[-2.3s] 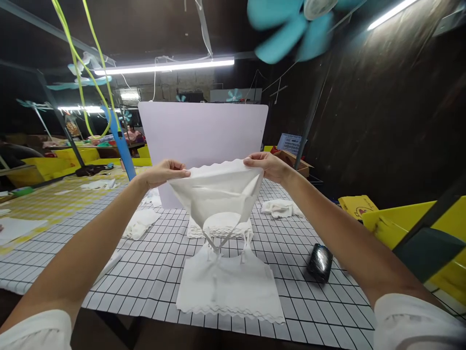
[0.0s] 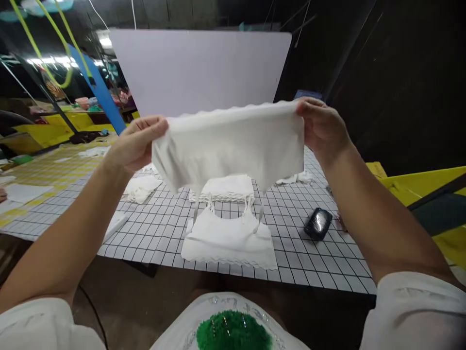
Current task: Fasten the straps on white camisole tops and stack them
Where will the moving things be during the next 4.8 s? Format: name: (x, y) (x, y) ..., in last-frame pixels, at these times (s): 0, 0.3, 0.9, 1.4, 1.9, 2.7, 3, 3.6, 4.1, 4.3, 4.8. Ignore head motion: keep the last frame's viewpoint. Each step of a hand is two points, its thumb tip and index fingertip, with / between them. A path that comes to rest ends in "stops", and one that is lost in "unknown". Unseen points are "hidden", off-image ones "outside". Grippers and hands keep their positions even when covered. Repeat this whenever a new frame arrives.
white camisole top: (229, 148) (225, 160) (228, 190) (231, 221) (228, 234) (226, 238) (214, 227) (228, 240) stops
left hand: (173, 122)/(169, 136) (184, 137)/(177, 142) (197, 181)/(197, 181) (193, 229)/(197, 230) (187, 242)/(198, 237) (207, 196)/(208, 195) (209, 193)/(209, 190) (201, 200)/(199, 206) (200, 205)/(196, 210) (209, 204)/(207, 207) (210, 219)/(208, 215)
right hand: (287, 102)/(284, 114) (268, 136)/(273, 134) (264, 186)/(268, 187) (273, 231)/(272, 235) (274, 257)/(271, 242) (223, 192)/(220, 192) (212, 184)/(210, 189) (211, 188)/(207, 191) (216, 199)/(211, 198) (210, 204)/(206, 202) (215, 203)/(216, 205)

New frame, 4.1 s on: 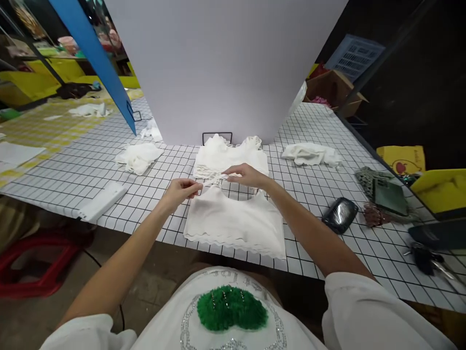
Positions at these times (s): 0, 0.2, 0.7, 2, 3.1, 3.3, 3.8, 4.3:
left hand: (206, 185)/(201, 190) (216, 186)/(214, 188) (215, 200)/(214, 196) (217, 204)/(216, 205) (217, 206)/(214, 208) (218, 207)/(214, 209) (216, 206)/(213, 208) (221, 222)/(224, 201)
right hand: (224, 179)/(219, 177) (218, 186)/(213, 183) (223, 184)/(223, 186) (220, 201)/(222, 206) (218, 200)/(218, 202) (225, 182)/(222, 187) (220, 162)/(224, 166) (223, 225)/(223, 201)

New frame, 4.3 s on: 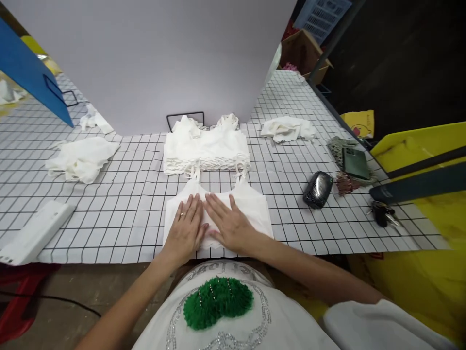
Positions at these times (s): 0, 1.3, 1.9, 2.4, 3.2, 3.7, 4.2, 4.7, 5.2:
white camisole top: (218, 218) (223, 219) (229, 222) (226, 223) (225, 224) (224, 222) (220, 220) stops
left hand: (205, 223)/(205, 199) (254, 181)/(250, 177) (256, 170)/(256, 180) (260, 177)/(264, 180) (258, 199)/(255, 202) (247, 199)/(244, 198) (234, 204)/(232, 203) stops
right hand: (208, 227)/(204, 199) (252, 149)/(254, 154) (271, 152)/(264, 151) (257, 196)/(256, 197) (262, 185)/(261, 188) (250, 195)/(249, 197) (243, 194)/(244, 197) (236, 198)/(237, 201) (235, 198)/(236, 202)

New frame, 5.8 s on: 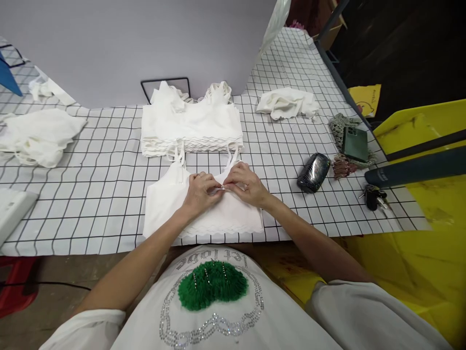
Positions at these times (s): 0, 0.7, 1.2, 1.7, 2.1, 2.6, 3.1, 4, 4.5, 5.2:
left hand: (221, 190)/(221, 191) (221, 189)/(221, 191) (222, 190)/(221, 192) (222, 190)/(221, 192) (222, 189)/(221, 192) (223, 188)/(221, 192) (222, 188)/(221, 192) (224, 189)/(221, 192) (223, 191)/(221, 189) (197, 221)/(194, 193)
right hand: (224, 184)/(225, 188) (223, 185)/(224, 190) (223, 185)/(223, 190) (223, 184)/(224, 189) (224, 184)/(224, 189) (227, 183)/(228, 190) (226, 186)/(226, 191) (228, 186)/(230, 193) (238, 131)/(243, 145) (225, 221)/(226, 188)

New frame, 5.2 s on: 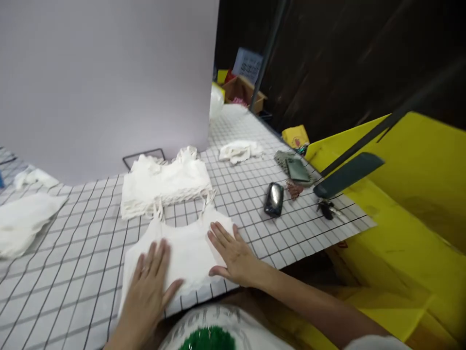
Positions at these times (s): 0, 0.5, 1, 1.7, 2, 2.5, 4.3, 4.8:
white camisole top: (240, 151) (242, 148) (245, 127) (160, 193) (158, 204) (134, 223) (123, 183) (156, 142)
right hand: (209, 267)/(205, 231) (236, 152)/(238, 149) (261, 50)/(255, 68) (174, 158)/(176, 164) (172, 172)/(183, 168) (126, 196)/(139, 189) (243, 55)/(244, 85) unknown

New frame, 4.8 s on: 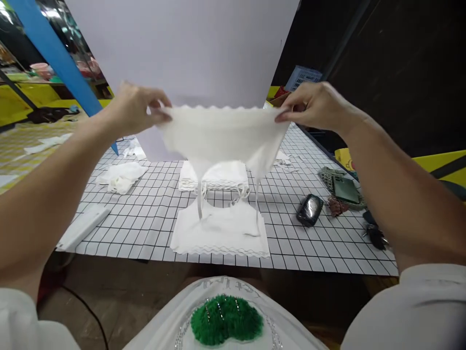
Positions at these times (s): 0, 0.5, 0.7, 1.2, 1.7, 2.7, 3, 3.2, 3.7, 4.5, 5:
white camisole top: (222, 136) (222, 190) (222, 204) (220, 221) (221, 224) (221, 226) (221, 228) (223, 226) (221, 226) (222, 223) (220, 228)
left hand: (169, 116)/(164, 107) (184, 189)/(185, 186) (185, 218)/(190, 208) (183, 250)/(189, 231) (194, 242)/(202, 229) (195, 211)/(190, 211) (189, 211)/(179, 213) (192, 213)/(185, 218) (190, 218)/(184, 218) (201, 237)/(204, 222) (187, 219)/(180, 219)

